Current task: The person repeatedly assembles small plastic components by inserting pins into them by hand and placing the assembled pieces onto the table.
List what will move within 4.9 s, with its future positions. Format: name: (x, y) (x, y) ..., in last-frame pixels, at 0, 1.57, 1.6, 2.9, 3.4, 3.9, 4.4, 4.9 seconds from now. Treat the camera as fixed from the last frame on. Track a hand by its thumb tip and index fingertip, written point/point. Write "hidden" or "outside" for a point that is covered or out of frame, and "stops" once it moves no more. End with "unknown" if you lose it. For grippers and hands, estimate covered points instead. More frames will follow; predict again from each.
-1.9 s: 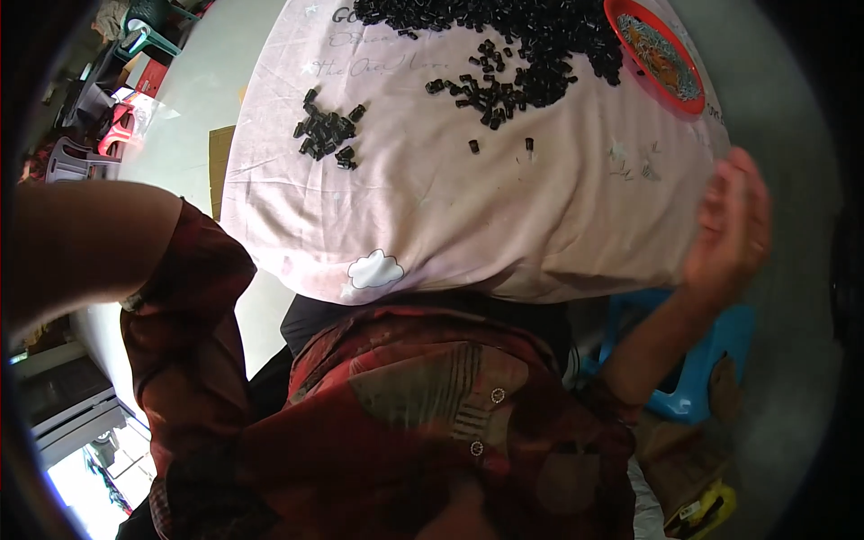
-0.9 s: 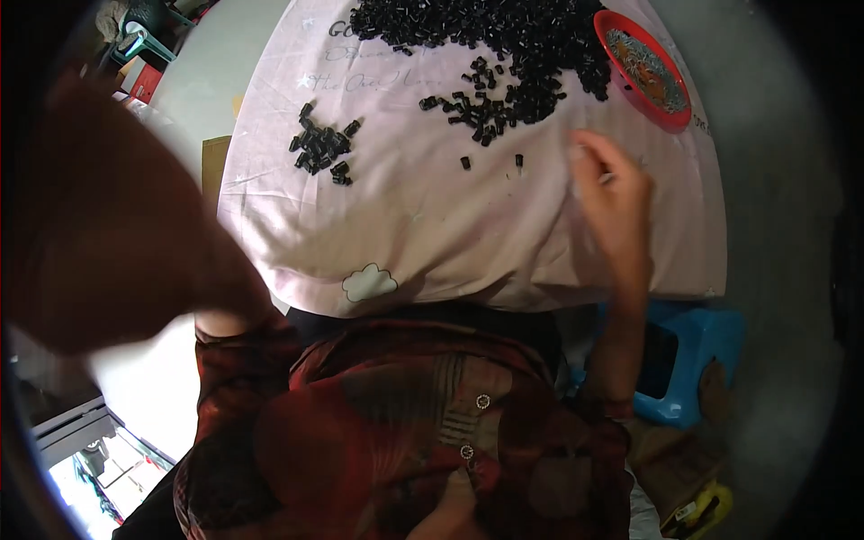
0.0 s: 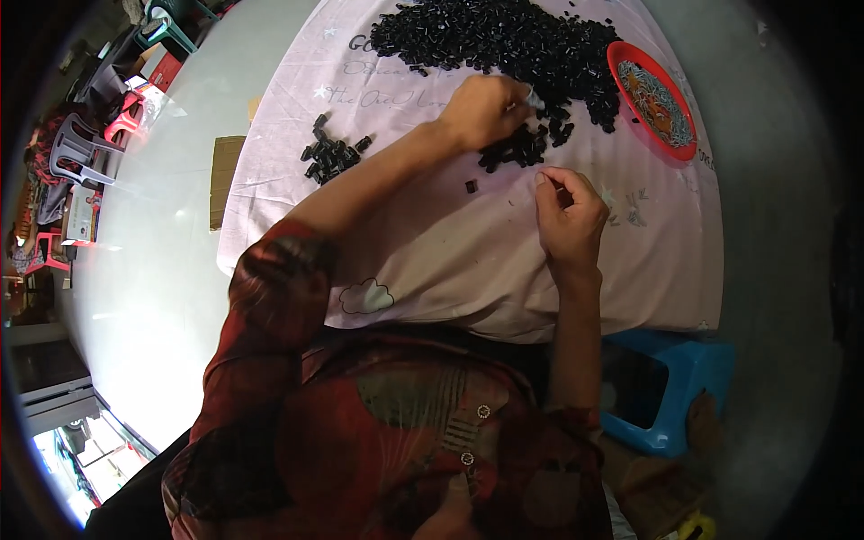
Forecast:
small black plastic piece with pin: (539, 178) hidden hidden (541, 169) (538, 176) (543, 178) (543, 170) (520, 182)
small black plastic piece: hidden hidden hidden hidden hidden hidden (516, 148) (520, 165)
left hand: (526, 117)/(525, 110) (514, 116)/(529, 109) (515, 117)/(529, 111) (491, 139)/(495, 132) (541, 121)/(546, 112) (528, 121)/(528, 112) (508, 136)/(516, 141) (505, 160)/(510, 159)
right hand: (546, 178)/(547, 173) (551, 175)/(549, 170) (554, 176)/(550, 171) (548, 173)/(543, 167) (541, 178)/(536, 171) (548, 177)/(546, 170) (559, 178)/(555, 167) (533, 192)/(541, 175)

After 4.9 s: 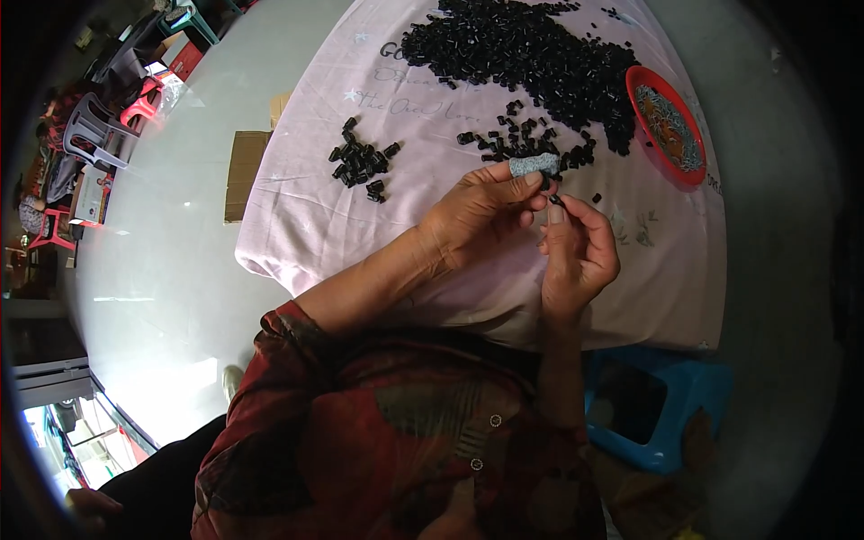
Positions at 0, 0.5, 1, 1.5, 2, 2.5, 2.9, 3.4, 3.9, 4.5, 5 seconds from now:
small black plastic piece with pin: (555, 200) (541, 204) (537, 205) (518, 221) (508, 222) (486, 234) (471, 230) (491, 231) hidden hidden hidden
small black plastic piece: (545, 182) (534, 192) (531, 192) (522, 212) (510, 214) (483, 229) (470, 226) (489, 227) hidden hidden hidden
left hand: (532, 176)/(536, 176) (525, 191)/(526, 191) (518, 191)/(525, 188) (513, 204)/(516, 197) (502, 214)/(501, 223) (485, 223)/(479, 231) (472, 222)/(465, 230) (486, 222)/(485, 227) (472, 233)/(466, 243) (344, 163)/(338, 158) (531, 189)/(526, 142)
right hand: (557, 209)/(565, 193) (542, 213)/(547, 199) (537, 214)/(541, 203) (519, 226)/(524, 196) (504, 231)/(510, 197) (479, 235)/(501, 229) (463, 234)/(483, 232) (476, 233)/(498, 220) (463, 245)/(482, 238) (605, 200)/(612, 189) (601, 198)/(606, 190)

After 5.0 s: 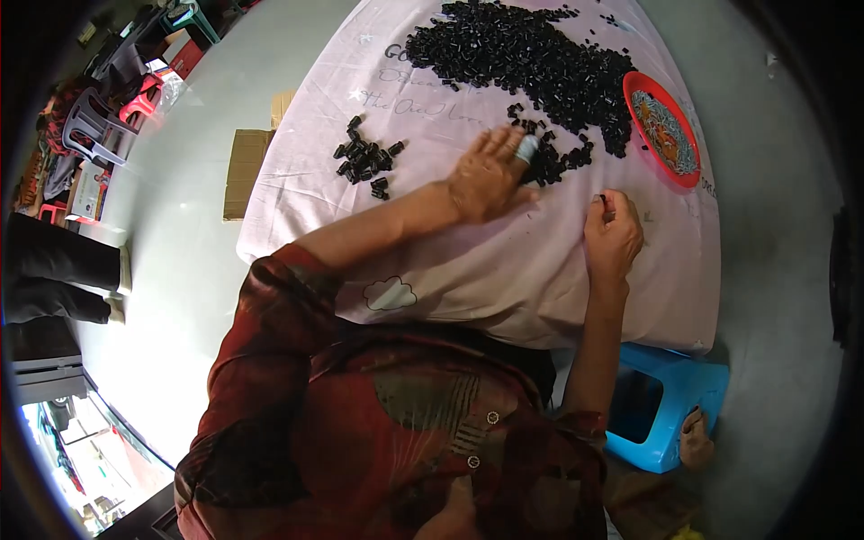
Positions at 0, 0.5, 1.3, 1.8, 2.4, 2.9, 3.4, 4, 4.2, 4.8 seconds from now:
small black plastic piece: hidden hidden (515, 139) (533, 153) (547, 169) (545, 173) (574, 175) (585, 180) (575, 181) (569, 180)
thin metal pin: hidden hidden hidden (591, 189) (549, 176) hidden hidden hidden hidden hidden
left hand: (532, 188)/(528, 142) (521, 118)/(524, 111) (513, 140)/(507, 150) (525, 148)/(532, 149) (535, 163)/(543, 155) (541, 171)/(541, 164) (523, 86)/(515, 72) (511, 155)/(517, 146) (527, 127)/(534, 118) (533, 110)/(526, 117)
right hand: (601, 199)/(606, 191) (605, 199)/(606, 179) (628, 222)/(631, 215) (594, 191)/(596, 184) (555, 185)/(555, 172) (549, 185)/(552, 171) (572, 183)/(573, 172) (588, 185)/(589, 175) (579, 189)/(578, 173) (572, 187)/(575, 178)

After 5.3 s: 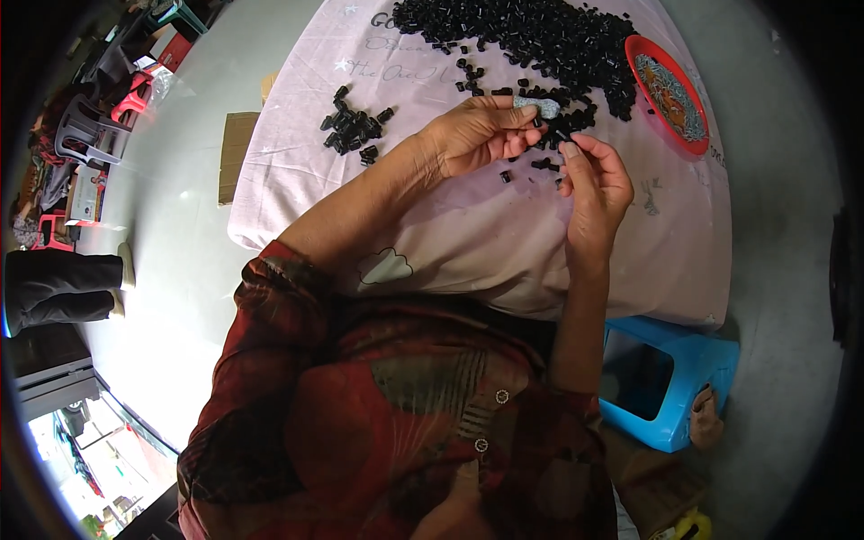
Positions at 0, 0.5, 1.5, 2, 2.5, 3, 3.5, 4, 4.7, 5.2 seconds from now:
small black plastic piece: (564, 140) (559, 144) (534, 150) (542, 148) (540, 161) (511, 185) (481, 191) (423, 129) hidden hidden
small black plastic piece: (539, 119) (543, 138) (537, 141) (544, 140) (539, 153) (510, 179) (479, 187) (417, 125) hidden hidden
thin metal pin: hidden (552, 140) (531, 146) hidden hidden hidden hidden hidden hidden hidden
left hand: (530, 107)/(537, 118) (529, 135)/(543, 127) (532, 133)/(535, 131) (537, 134)/(542, 131) (536, 154)/(523, 168) (510, 176)/(490, 188) (481, 182)/(464, 196) (421, 140)/(415, 147) (528, 177)/(531, 146) (495, 116)/(500, 102)
right hand: (572, 146)/(574, 136) (564, 150)/(569, 138) (537, 161)/(539, 150) (543, 155)/(547, 143) (532, 167)/(542, 140) (495, 183)/(514, 174) (470, 194)/(490, 191) (513, 168)/(517, 159) (597, 169)/(606, 158) (627, 184)/(630, 180)

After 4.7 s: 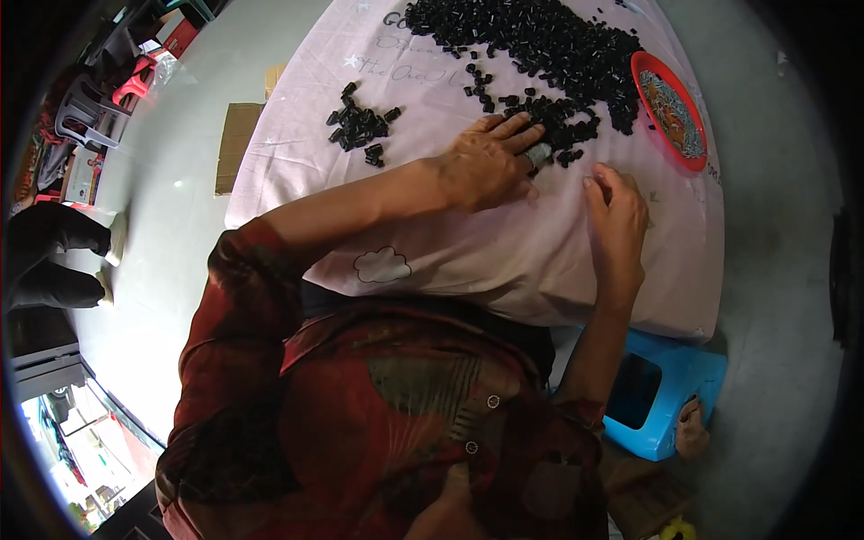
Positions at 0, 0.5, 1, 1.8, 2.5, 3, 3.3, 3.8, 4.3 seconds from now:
small black plastic piece: hidden hidden (529, 112) (557, 152) (557, 153) (558, 157) (558, 153) (558, 156) (577, 155)
thin metal pin: hidden hidden hidden (584, 154) (577, 151) (574, 150) (566, 154) hidden hidden
left hand: (531, 185)/(534, 155) (501, 123)/(507, 109) (521, 114)/(517, 114) (544, 151)/(553, 145) (550, 143)/(557, 143) (548, 150)/(551, 153) (550, 150)/(553, 146) (551, 156)/(549, 147) (533, 144)/(524, 121)
right hand: (599, 181)/(607, 171) (626, 197)/(629, 193) (642, 193)/(637, 189) (595, 157)/(598, 146) (586, 159)/(591, 147) (579, 158)/(591, 146) (574, 159)/(586, 150) (562, 162)/(570, 158) (584, 161)/(580, 154)

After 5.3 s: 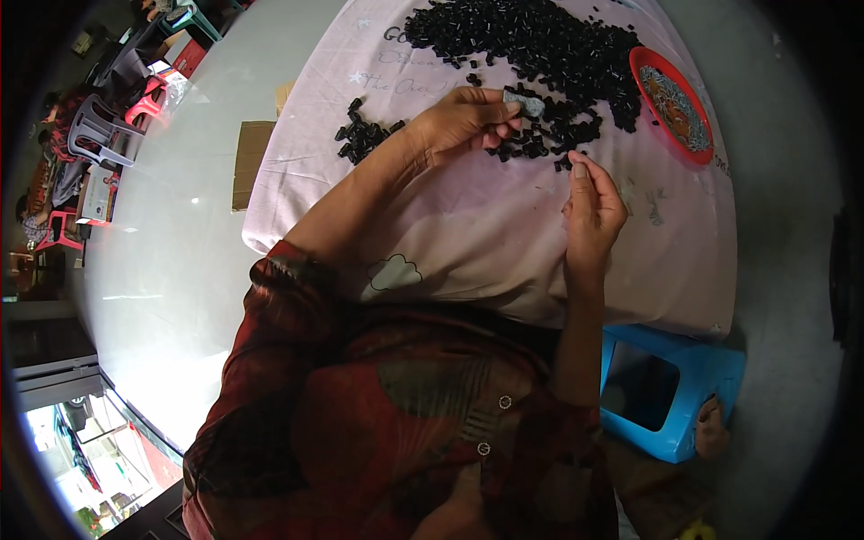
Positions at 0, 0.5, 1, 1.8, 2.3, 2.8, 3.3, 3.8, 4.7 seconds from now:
small black plastic piece: (578, 159) (564, 161) (547, 163) (521, 187) (534, 176) (525, 196) (499, 213) (440, 161) hidden
small black plastic piece: (522, 113) (540, 153) (540, 161) (523, 178) (536, 168) (522, 193) (497, 208) (437, 156) hidden
left hand: (516, 106)/(517, 114) (533, 151)/(541, 148) (534, 162)/(540, 153) (520, 183)/(529, 170) (538, 161)/(529, 168) (526, 187)/(510, 196) (500, 201)/(491, 219) (435, 157)/(430, 165) (494, 105)/(497, 110)
right hand: (579, 167)/(571, 155) (566, 169)/(571, 154) (549, 173)/(553, 162) (523, 194)/(530, 189) (526, 189)/(537, 171) (509, 199)/(532, 189) (486, 217)/(504, 205) (537, 183)/(553, 174) (644, 180)/(644, 179)

